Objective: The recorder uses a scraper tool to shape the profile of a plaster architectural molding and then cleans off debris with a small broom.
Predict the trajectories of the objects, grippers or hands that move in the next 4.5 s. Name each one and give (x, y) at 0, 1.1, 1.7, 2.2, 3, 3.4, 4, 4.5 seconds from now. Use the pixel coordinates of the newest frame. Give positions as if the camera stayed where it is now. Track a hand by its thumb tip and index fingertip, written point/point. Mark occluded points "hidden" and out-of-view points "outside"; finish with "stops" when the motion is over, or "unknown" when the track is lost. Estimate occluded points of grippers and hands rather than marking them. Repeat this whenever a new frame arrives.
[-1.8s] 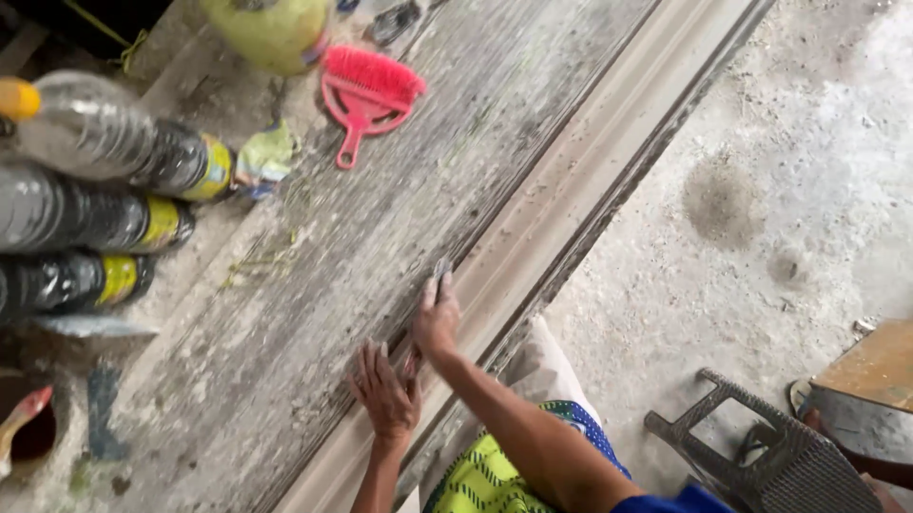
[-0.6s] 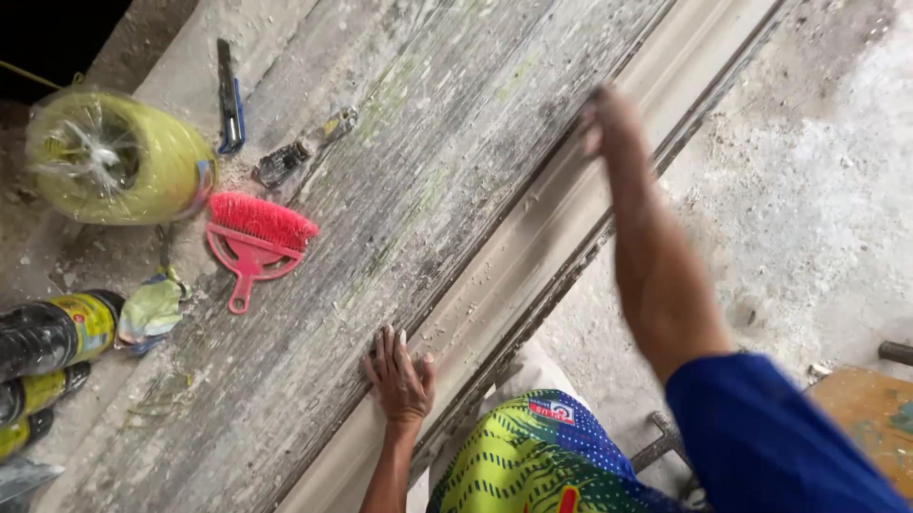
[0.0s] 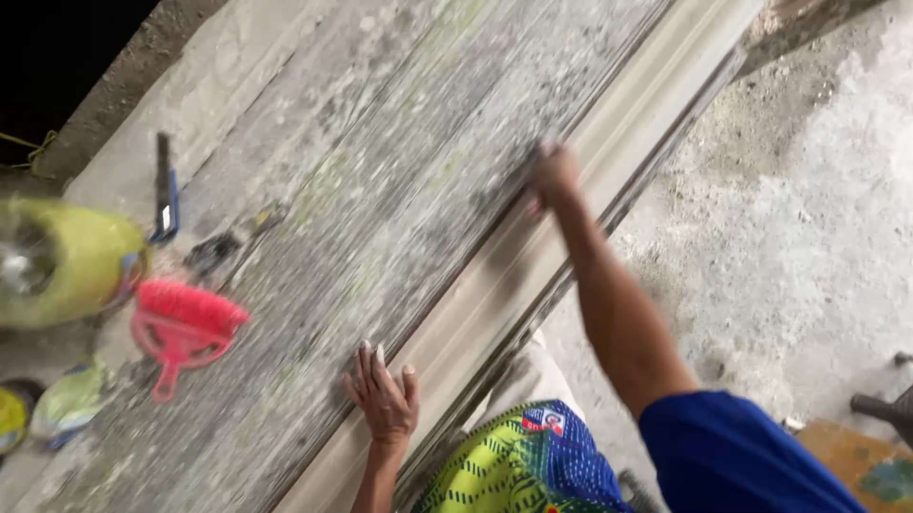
wooden-handled metal scraper: (541, 178) (523, 205) (676, 27) outside (612, 90) outside outside outside
left hand: (410, 371)/(379, 352) (473, 273)/(446, 250) (518, 255)/(484, 243) (524, 246)/(487, 237) (520, 212)/(487, 209) (513, 213)/(481, 214) (551, 153)/(528, 168) (553, 141)/(534, 156)
right hand: (534, 160)/(544, 167) (537, 158)/(536, 158) (680, 3)/(666, 20) outside (585, 111)/(580, 110) outside outside outside

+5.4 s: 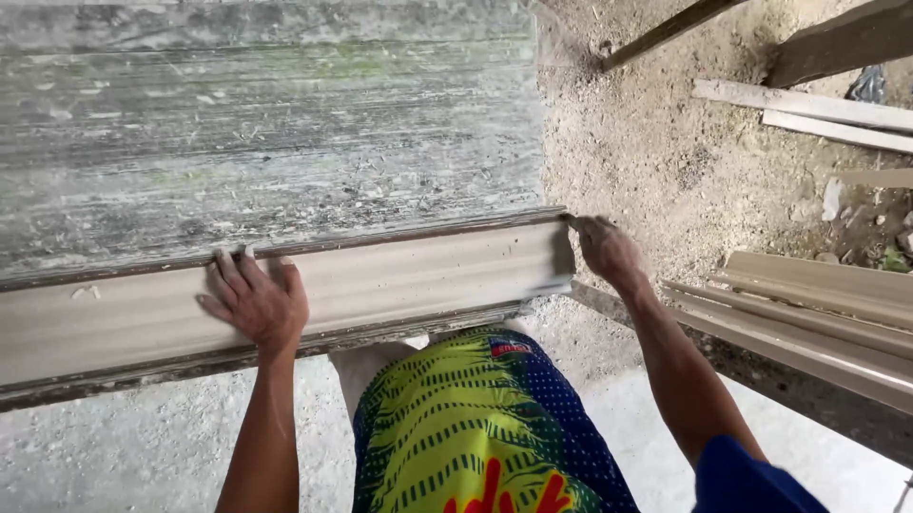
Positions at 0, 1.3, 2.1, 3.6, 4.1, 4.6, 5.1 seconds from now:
wooden-handled metal scraper: (592, 239) (598, 146) (479, 244) outside outside outside outside
left hand: (279, 262)/(244, 255) (287, 266)/(254, 261) (283, 274)/(258, 271) outside outside outside outside
right hand: (587, 226)/(582, 223) (581, 136)/(596, 123) (454, 254)/(447, 231) outside outside outside outside

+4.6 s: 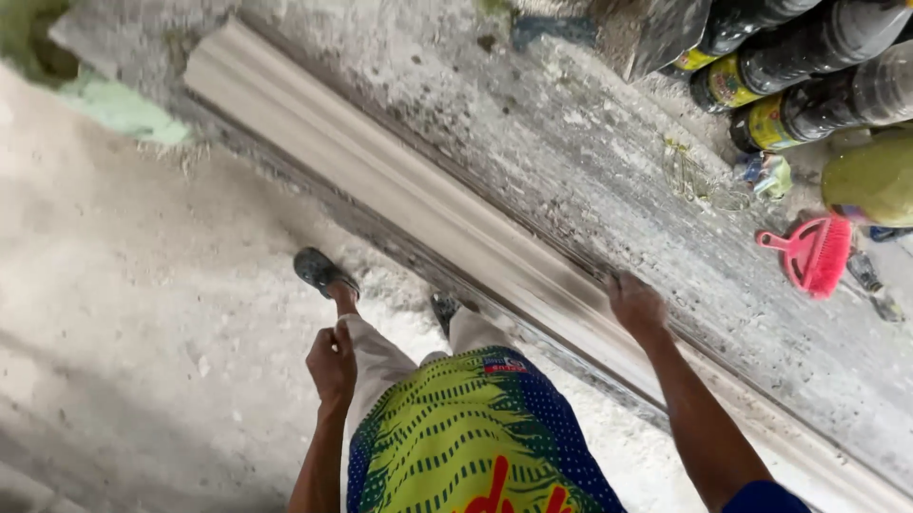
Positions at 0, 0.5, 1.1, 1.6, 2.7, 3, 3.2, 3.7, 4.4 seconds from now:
wooden-handled metal scraper: (622, 291) (429, 133) (397, 123) (684, 344) (549, 322) (546, 317) (467, 271) (290, 103) (475, 236)
left hand: (341, 322)/(343, 337) (165, 254)/(165, 263) (178, 260)/(182, 268) (228, 226)/(228, 231) (324, 175)/(319, 187) (296, 167)/(298, 164) (283, 184)/(282, 183) (235, 253)/(237, 248) (350, 262)/(345, 258)
right hand: (602, 275)/(617, 280) (398, 112)/(411, 110) (383, 109)/(389, 99) (674, 340)/(675, 336) (531, 304)/(532, 300) (512, 291)/(518, 284) (437, 259)/(442, 259) (257, 89)/(253, 71) (444, 239)/(448, 246)

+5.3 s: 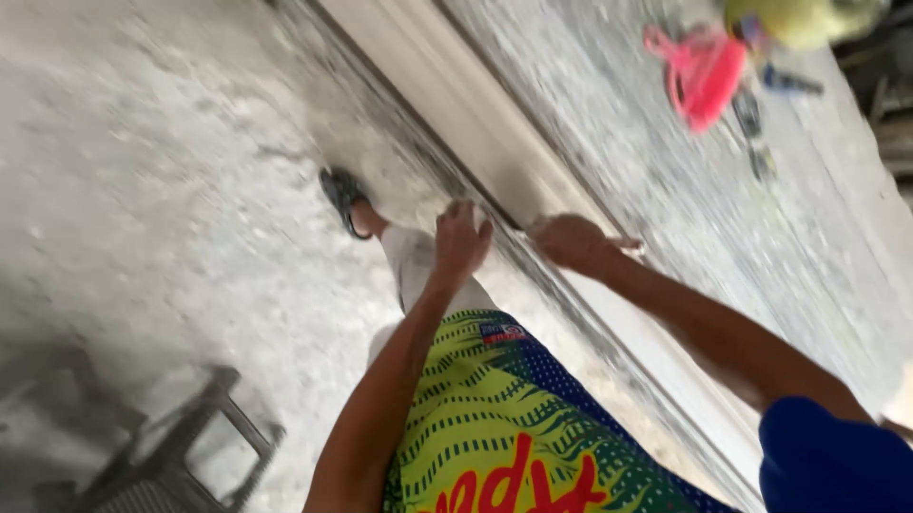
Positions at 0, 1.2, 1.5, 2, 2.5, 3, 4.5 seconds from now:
wooden-handled metal scraper: (582, 239) outside outside outside (609, 389) (629, 40) outside
small red hand broom: (699, 74) (699, 74) (699, 74) (699, 74) (699, 74) (699, 74) outside
left hand: (488, 231)/(475, 211) (594, 470)/(583, 444) (542, 473)/(529, 459) (495, 439)/(488, 428) (338, 367)/(346, 358) (234, 240)/(251, 257) outside
right hand: (541, 249)/(547, 244) outside outside (651, 497)/(641, 490) (606, 373)/(601, 348) (614, 62)/(615, 43) outside

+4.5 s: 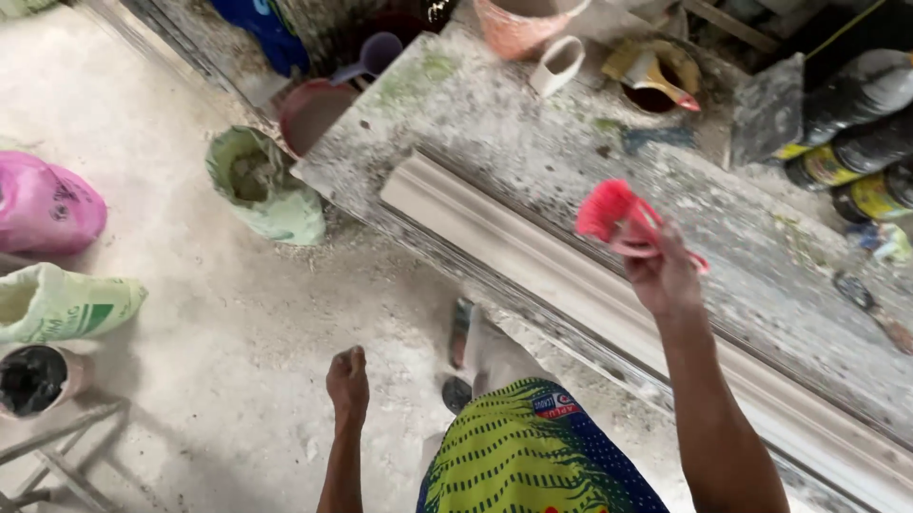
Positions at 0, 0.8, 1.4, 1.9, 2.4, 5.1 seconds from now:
small red hand broom: (629, 224) (408, 158) (431, 154) (426, 145) (378, 172) (611, 257)
left hand: (358, 351)/(362, 362) (358, 124)/(357, 135) (390, 103)/(399, 117) (381, 111)/(393, 128) (369, 122)/(386, 135) (527, 222)/(503, 212)
right hand: (664, 231)/(657, 215) (399, 159)/(388, 134) (401, 149)/(420, 134) (403, 146)/(411, 117) (354, 165)/(368, 155) (649, 256)/(641, 257)

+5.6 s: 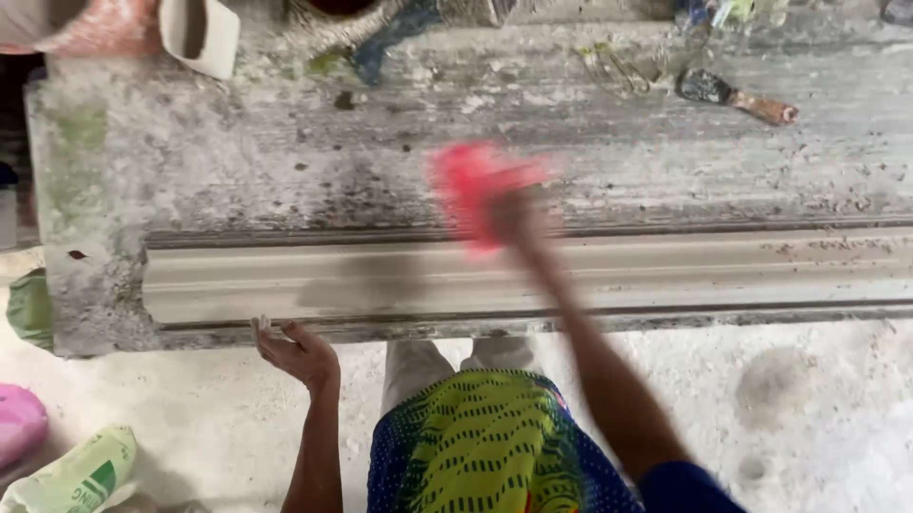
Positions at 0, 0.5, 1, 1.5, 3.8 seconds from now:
small red hand broom: (482, 191) (741, 250) (489, 295) (517, 268) outside
left hand: (287, 317)/(265, 315) (246, 356)/(236, 350) (218, 332)/(196, 316) (375, 282)/(352, 270) (701, 236)/(665, 223)
right hand: (524, 196)/(529, 198) (750, 239)/(747, 237) (515, 323)/(505, 319) (568, 284)/(566, 282) outside

